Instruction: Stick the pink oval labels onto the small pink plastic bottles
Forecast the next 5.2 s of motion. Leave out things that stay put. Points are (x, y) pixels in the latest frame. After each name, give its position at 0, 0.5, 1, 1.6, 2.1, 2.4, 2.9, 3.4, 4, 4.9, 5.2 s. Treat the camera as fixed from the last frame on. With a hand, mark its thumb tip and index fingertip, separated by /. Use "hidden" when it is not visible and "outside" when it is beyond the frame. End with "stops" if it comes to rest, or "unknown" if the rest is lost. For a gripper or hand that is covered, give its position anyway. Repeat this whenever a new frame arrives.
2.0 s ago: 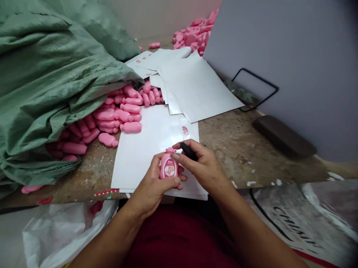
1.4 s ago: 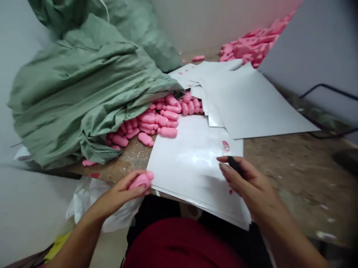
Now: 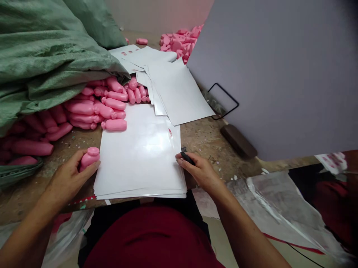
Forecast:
black pen-shaped tool: (187, 158) (191, 154) (230, 139) (257, 76) (229, 97) (220, 103) (175, 165) (173, 166) (173, 166) hidden hidden
small pink bottle: (89, 158) (109, 169) (90, 165) (113, 167) (108, 157) (104, 149) (149, 150) (150, 151) (148, 149) (158, 166) (159, 167)
small pink bottle: (115, 125) (115, 125) (127, 133) (129, 140) stops
empty white backing sheet: (141, 151) (141, 151) (165, 152) (186, 85) (183, 88) (182, 89) stops
left hand: (100, 160)/(96, 155) (109, 171)/(112, 161) (96, 164)/(98, 159) (118, 166)/(122, 160) unknown
right hand: (179, 160)/(176, 159) (180, 156)/(180, 156) (209, 144)/(214, 153) (231, 84)/(234, 91) unknown

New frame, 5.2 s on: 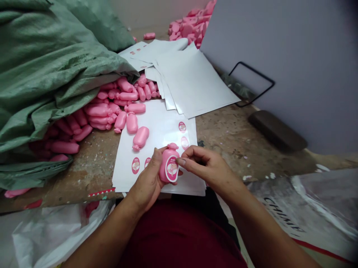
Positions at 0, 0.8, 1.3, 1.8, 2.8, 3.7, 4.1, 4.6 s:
black pen-shaped tool: hidden (191, 153) (189, 150) (179, 162) (173, 161) (174, 162) (177, 162) (174, 163)
small pink bottle: (141, 138) (141, 138) (141, 138) (141, 138) (147, 152) stops
left hand: (159, 145)/(176, 148) (185, 179)/(179, 154) unknown
right hand: (175, 159)/(182, 166) (175, 155)/(185, 151) (179, 151)/(182, 150) (173, 162)/(172, 162) (168, 159)/(168, 161) (170, 161)/(170, 162) stops

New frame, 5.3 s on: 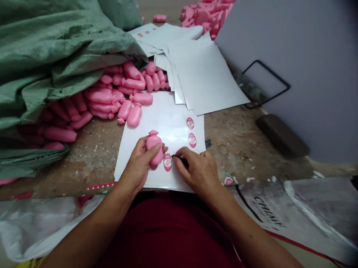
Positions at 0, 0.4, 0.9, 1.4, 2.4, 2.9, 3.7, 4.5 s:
black pen-shaped tool: (181, 159) (180, 158) (182, 159) (185, 160) hidden hidden (199, 153) (190, 143)
small pink bottle: (154, 149) (155, 148) (159, 151) (152, 149) (172, 160) (171, 161) (171, 156) (118, 180)
pink oval label: (167, 162) (167, 162) (167, 162) (167, 162) (172, 167) (171, 166) (170, 163) (121, 180)
left hand: (161, 143)/(156, 138) (161, 143)/(156, 138) (165, 144)/(158, 138) (156, 142)/(148, 135) (157, 139)/(173, 143) (159, 142)/(173, 144) (176, 150)/(171, 142) (127, 182)/(131, 164)
right hand: (176, 157)/(176, 158) (173, 156)/(175, 159) (181, 154)/(188, 161) (176, 159)/(178, 158) (177, 160)/(182, 163) (176, 159)/(183, 162) (188, 152)/(186, 149) (190, 146)/(186, 146)

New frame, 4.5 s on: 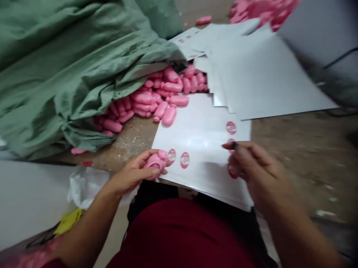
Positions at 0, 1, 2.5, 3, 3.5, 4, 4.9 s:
black pen-shaped tool: (232, 145) (225, 167) (214, 160) hidden hidden hidden (223, 152)
small pink bottle: (161, 111) (168, 111) (186, 138) (185, 138) (200, 153) (201, 154) (182, 164)
small pink bottle: (169, 115) (176, 107) (188, 113) stops
pink oval label: (185, 160) (185, 160) (185, 160) (203, 156) (205, 158) (204, 159) (181, 167)
left hand: (161, 169)/(164, 156) (161, 111)/(171, 108) (190, 132)/(189, 132) (190, 133)/(189, 132) (194, 132)/(207, 141) (194, 136)/(208, 142) (183, 156)/(188, 152)
right hand: (231, 148)/(226, 148) (210, 164)/(207, 162) (208, 156)/(207, 158) (206, 153)/(215, 161) (210, 151)/(212, 158) (208, 152)/(214, 159) (206, 150)/(214, 148)

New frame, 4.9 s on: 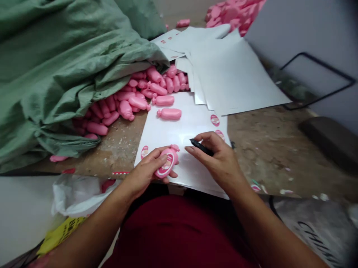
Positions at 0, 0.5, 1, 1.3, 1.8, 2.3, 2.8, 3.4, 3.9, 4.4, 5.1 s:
black pen-shaped tool: (202, 147) (193, 156) (189, 160) (196, 153) (190, 135) (191, 147) (185, 155) (185, 155) hidden hidden hidden
small pink bottle: (97, 129) (97, 129) (101, 128) (121, 126) (176, 148) (158, 133) (162, 136) (161, 137) (161, 139) (174, 152) (174, 151)
pink oval label: (169, 156) (169, 156) (169, 156) (169, 156) (169, 156) (169, 156) (169, 156) (169, 156) (178, 152) (176, 157) (176, 156)
left hand: (167, 154)/(172, 149) (106, 148)/(112, 141) (98, 126)/(106, 124) (128, 132)/(125, 127) (175, 149)/(173, 139) (157, 129)/(159, 125) (167, 134)/(164, 127) (163, 132)/(163, 129) (168, 135)/(166, 130) (165, 129)/(182, 138) (183, 149)/(181, 138)
right hand: (187, 147)/(195, 144) (180, 157)/(184, 153) (180, 160)/(181, 157) (186, 152)/(185, 152) (190, 136)/(186, 135) (183, 149)/(179, 148) (181, 152)/(181, 154) (181, 152)/(181, 154) (183, 145)/(191, 152) (182, 148)/(187, 155) (181, 147)/(187, 155)

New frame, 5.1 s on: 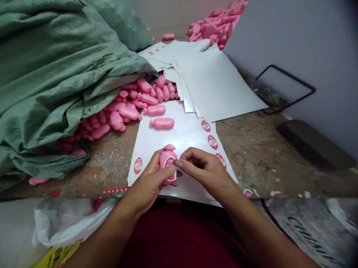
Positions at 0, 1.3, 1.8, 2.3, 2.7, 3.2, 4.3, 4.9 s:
black pen-shaped tool: hidden hidden (230, 161) (230, 170) (231, 158) (251, 162) (205, 177) (168, 167)
small pink bottle: hidden hidden hidden hidden (122, 145) (114, 141) (141, 166) (141, 148)
small pink bottle: (163, 124) (163, 124) (163, 124) (160, 141) stops
small pink bottle: (156, 110) (156, 110) (156, 110) (176, 123) (180, 123) stops
white sheet with pink labels: (184, 142) (184, 142) (184, 142) (184, 142) (184, 142) (188, 149) (200, 149) (194, 151)
left hand: (177, 162)/(174, 150) (90, 131)/(89, 126) unknown

